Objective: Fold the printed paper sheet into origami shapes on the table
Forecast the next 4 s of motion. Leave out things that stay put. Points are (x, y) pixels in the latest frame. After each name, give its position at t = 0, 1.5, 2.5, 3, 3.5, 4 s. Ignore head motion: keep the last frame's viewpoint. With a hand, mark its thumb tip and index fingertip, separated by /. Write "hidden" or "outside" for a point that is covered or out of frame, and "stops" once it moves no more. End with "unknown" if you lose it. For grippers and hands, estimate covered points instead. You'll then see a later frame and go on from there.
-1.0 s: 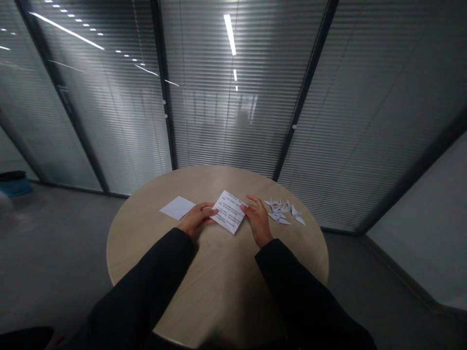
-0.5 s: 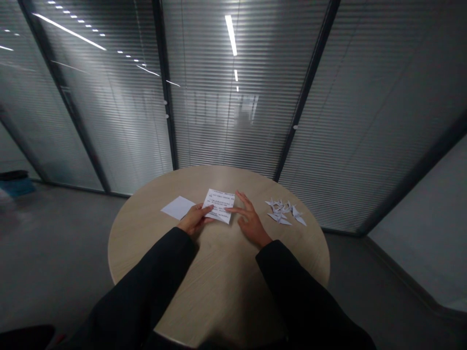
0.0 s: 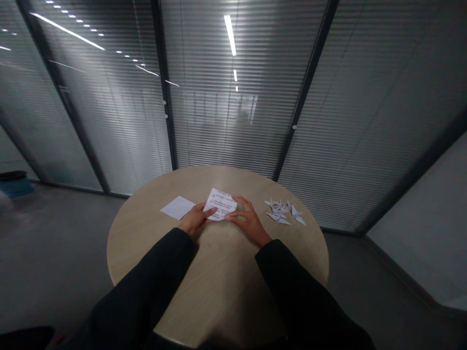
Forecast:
printed paper sheet: (220, 205) (231, 204) (238, 199) (239, 199) (238, 197) (233, 200)
left hand: (219, 209)/(220, 206) (229, 215)/(226, 210) (225, 210)/(219, 196) (225, 208)/(217, 197) (224, 206)/(213, 195) (227, 209)/(218, 201)
right hand: (228, 218)/(227, 216) (238, 206)/(247, 195) (242, 203)/(243, 197) (242, 203)/(243, 197) (241, 203)/(243, 198) (237, 206)/(238, 199)

